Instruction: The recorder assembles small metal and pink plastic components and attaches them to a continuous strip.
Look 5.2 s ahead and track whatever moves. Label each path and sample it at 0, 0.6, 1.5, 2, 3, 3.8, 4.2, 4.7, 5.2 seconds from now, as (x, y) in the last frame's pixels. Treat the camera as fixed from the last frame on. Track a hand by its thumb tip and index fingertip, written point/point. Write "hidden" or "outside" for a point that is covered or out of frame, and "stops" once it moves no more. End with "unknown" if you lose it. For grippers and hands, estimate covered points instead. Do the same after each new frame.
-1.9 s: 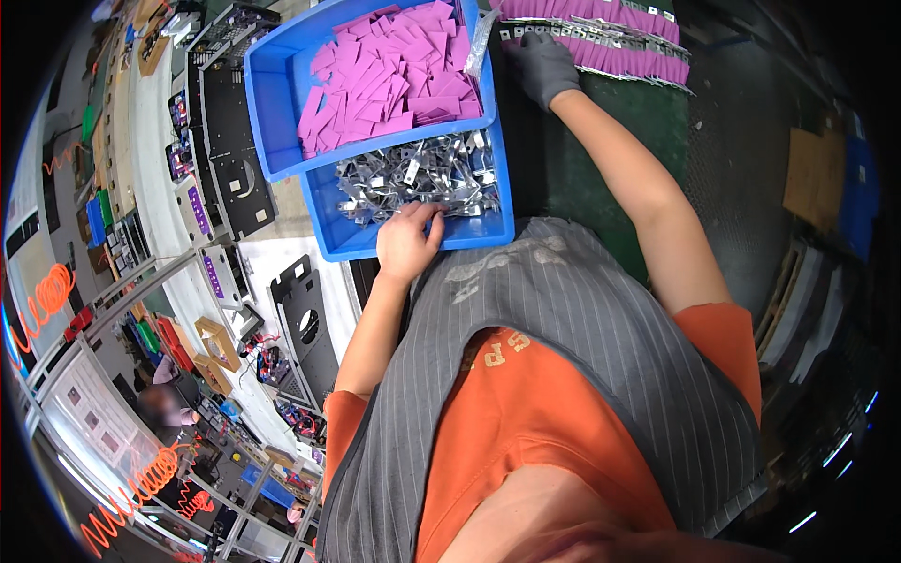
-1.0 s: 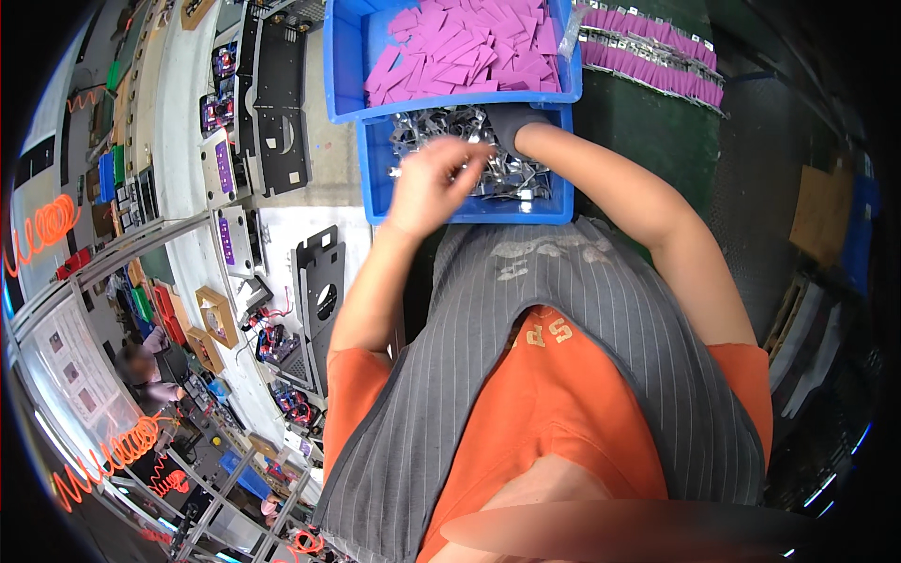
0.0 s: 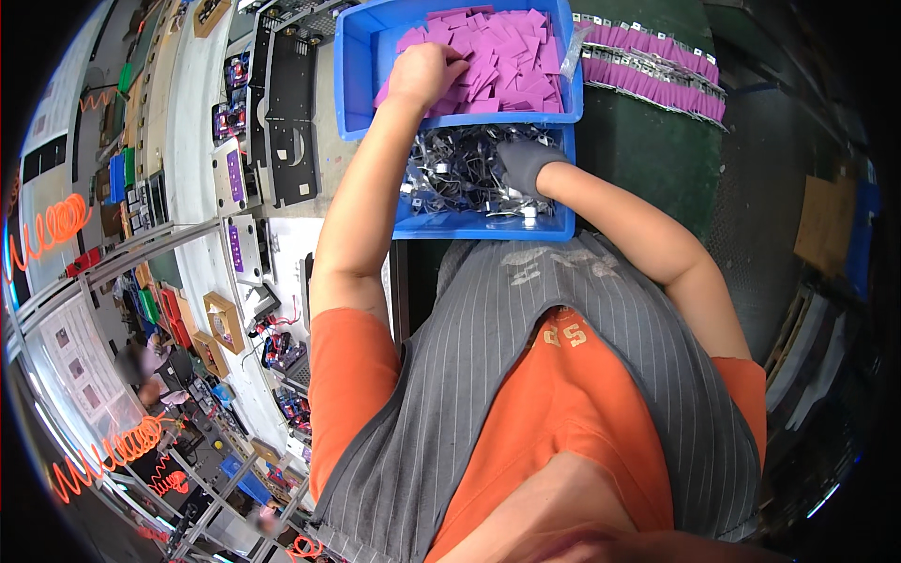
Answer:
pink plastic sleeve: (452, 66) (396, 106) (464, 185) (523, 201) (499, 193) (504, 239) (549, 186) (614, 130) (570, 72)
bent metal bracket: hidden hidden (496, 153) (573, 158) (496, 156) (519, 238) (554, 193) (613, 134) (571, 74)
left hand: (470, 66)/(460, 57) (396, 96)/(402, 102) (472, 204)/(467, 181) (520, 222)/(527, 194) (505, 201)/(508, 176) (516, 250)/(518, 230) (516, 177)/(516, 155) (571, 171)/(585, 167) (569, 196)/(571, 185)
right hand: (511, 177)/(510, 159) (507, 187)/(494, 164) (558, 187)/(539, 148) (555, 199)/(534, 179) (514, 101)/(456, 87) (532, 228)/(516, 197) (600, 224)/(594, 206) (627, 178)/(635, 164) (574, 97)/(577, 86)

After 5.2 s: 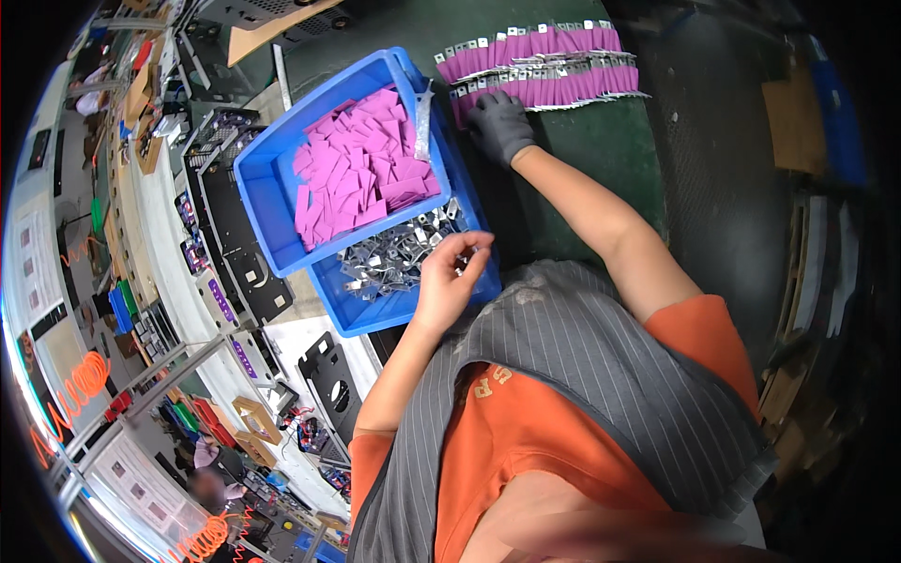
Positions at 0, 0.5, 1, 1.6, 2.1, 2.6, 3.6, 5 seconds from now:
left hand: (485, 252)/(486, 239) (491, 129)/(452, 99) (489, 132)/(460, 109) (502, 131)/(466, 102) (508, 130)/(474, 100) (537, 140)/(511, 107) (340, 226)/(336, 217) (453, 302)/(453, 285)
right hand: (475, 133)/(475, 120) (618, 101)/(631, 72) (598, 106)/(598, 81) (600, 104)/(614, 76) (607, 106)/(612, 86) (618, 101)/(632, 77) (438, 238)/(432, 228) (486, 274)/(476, 258)

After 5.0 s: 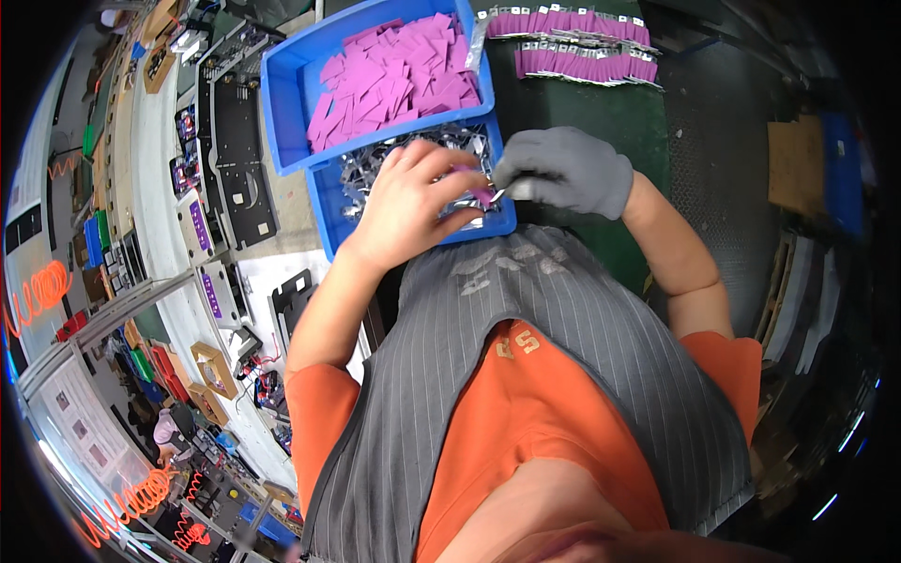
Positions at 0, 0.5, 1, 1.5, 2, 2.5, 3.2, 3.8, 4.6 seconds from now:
pink plastic sleeve: (479, 194) (517, 66) hidden hidden hidden hidden hidden hidden hidden
bent metal bracket: (494, 197) (517, 66) hidden hidden hidden hidden hidden hidden hidden
pink plastic sleeve: hidden hidden hidden hidden hidden (361, 129) (438, 186) (515, 139) (515, 50)
bent metal bracket: hidden hidden hidden hidden hidden (444, 162) (468, 189) (519, 143) (515, 51)
left hand: (476, 221)/(482, 200) (475, 237)/(476, 223) (419, 208)/(420, 202) (366, 103)/(360, 92) (412, 82)/(396, 70) (389, 129)/(372, 112) (436, 194)/(439, 172) (447, 190)/(442, 161) (462, 225)/(465, 213)
right hand: (522, 190)/(513, 174) (529, 85)/(529, 71) (529, 98)/(535, 84) (477, 188)/(472, 183) (476, 163)/(476, 154) (461, 161)/(447, 155) (467, 176)/(464, 163) (555, 159)/(547, 148) (520, 75)/(511, 58)

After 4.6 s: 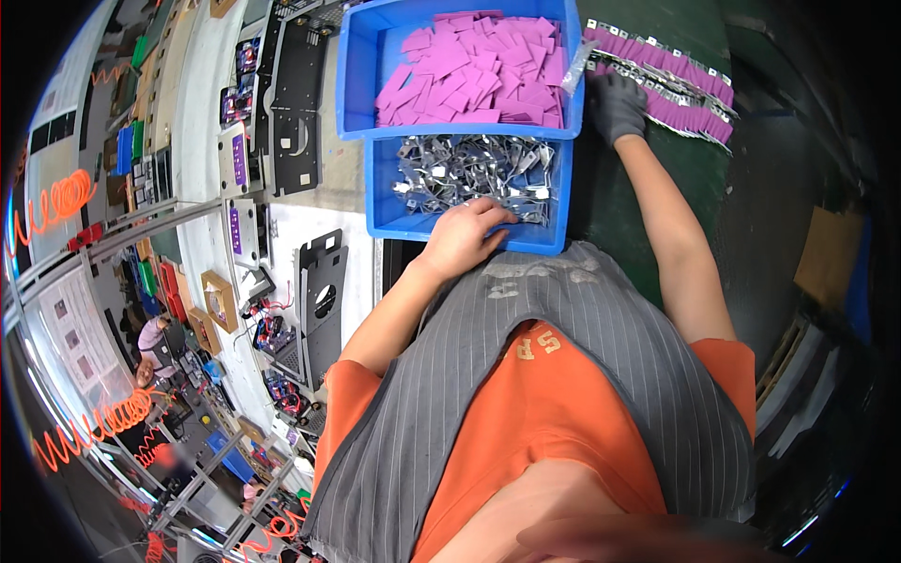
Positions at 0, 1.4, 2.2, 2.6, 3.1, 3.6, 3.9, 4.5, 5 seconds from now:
pink plastic sleeve: hidden (442, 94) (470, 174) (494, 177) (508, 198) (557, 168) (600, 88) hidden hidden
bent metal bracket: hidden hidden (524, 155) (533, 183) (543, 211) (559, 173) (600, 92) (589, 68) hidden
left hand: (508, 233)/(514, 222) (455, 95)/(455, 94) (479, 183)/(477, 167) (507, 192)/(505, 172) (517, 210)/(518, 193) (507, 208)/(511, 188) (495, 214)/(499, 207) (502, 224)/(506, 218) (510, 225)/(515, 219)
right hand: (598, 96)/(593, 77) (514, 183)/(515, 181) (524, 185)/(527, 170) (543, 198)/(549, 188) (579, 198)/(565, 143) (593, 203)/(585, 187) (614, 121)/(615, 112) (592, 86)/(587, 77) (518, 199)/(511, 175)

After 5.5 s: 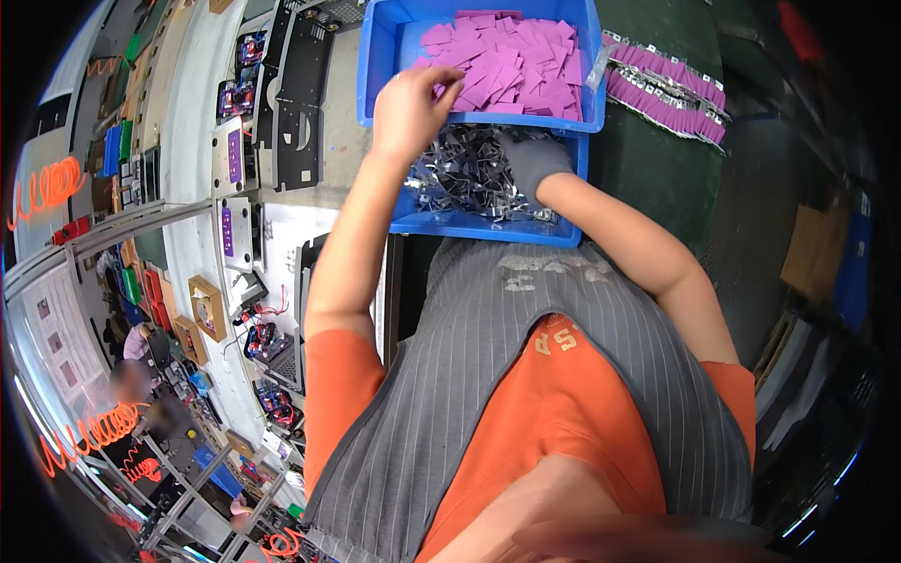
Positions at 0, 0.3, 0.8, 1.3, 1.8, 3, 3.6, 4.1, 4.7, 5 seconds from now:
pink plastic sleeve: hidden (469, 80) (507, 143) (548, 194) (592, 97) hidden hidden hidden hidden hidden
bent metal bracket: hidden (519, 171) (579, 174) (579, 201) (592, 100) hidden hidden hidden hidden hidden
pink plastic sleeve: hidden hidden hidden hidden hidden hidden hidden (457, 79) (514, 154) (532, 178)
bent metal bracket: hidden hidden hidden hidden hidden (533, 205) (552, 201) (563, 183) (583, 187) (573, 208)
left hand: (465, 87)/(461, 76) (479, 87)/(467, 73) (511, 160)/(506, 135) (550, 208)/(558, 187) (506, 219)/(508, 211) (514, 204)/(513, 204) (462, 94)/(482, 80) (460, 94)/(467, 83) (508, 156)/(502, 149) (530, 191)/(537, 165)
right hand: (530, 163)/(511, 141) (527, 182)/(527, 158) (643, 220)/(621, 217) (604, 204)/(594, 186) (605, 121)/(607, 113) (565, 206)/(553, 178) (582, 208)/(563, 202) (578, 183)/(560, 167) (650, 216)/(631, 198) (636, 227)/(609, 214)

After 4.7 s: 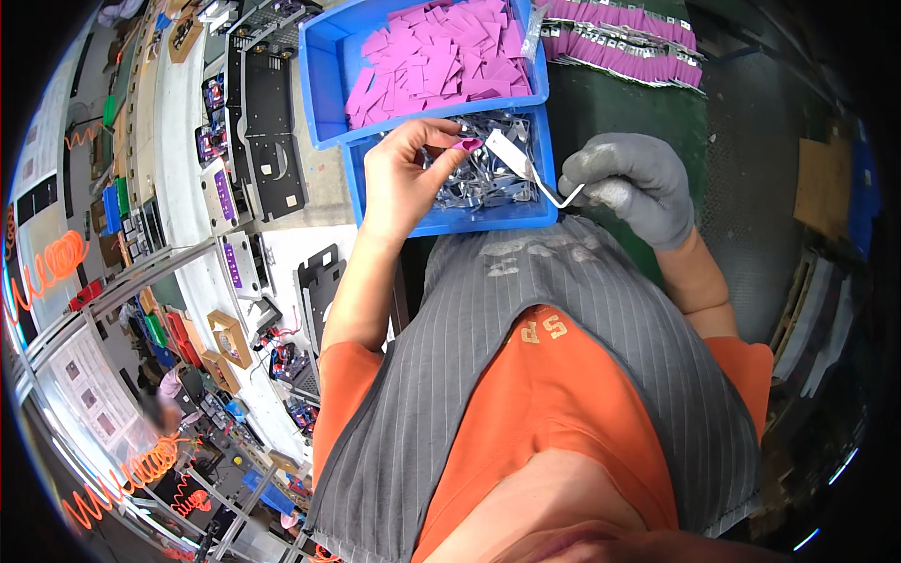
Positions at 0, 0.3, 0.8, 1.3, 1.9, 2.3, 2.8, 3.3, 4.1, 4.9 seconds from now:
pink plastic sleeve: (467, 145) (489, 165) (562, 124) (544, 52) hidden hidden hidden hidden hidden hidden
bent metal bracket: (525, 167) (523, 190) (564, 128) (544, 53) hidden hidden hidden hidden hidden hidden
pink plastic sleeve: hidden hidden hidden hidden hidden hidden (425, 70) (420, 60) (463, 138) (540, 172)
bent metal bracket: hidden hidden hidden hidden hidden hidden (506, 182) (505, 178) (532, 166) (579, 194)
left hand: (461, 148)/(454, 143) (490, 178)/(491, 151) (469, 173)/(465, 157) (476, 205)/(480, 198) (486, 203)/(486, 196) (491, 203)/(496, 197) (442, 76)/(415, 86) (423, 70)/(419, 63) (471, 150)/(461, 149) (546, 183)/(550, 159)
right hand: (608, 182)/(579, 168) (597, 197)/(565, 189) (604, 157)/(591, 140) (555, 72)/(552, 60) (562, 63)/(569, 48) (528, 167)/(521, 152) (523, 183)/(521, 178) (516, 181)/(505, 174) (572, 166)/(550, 149) (625, 189)/(597, 160)

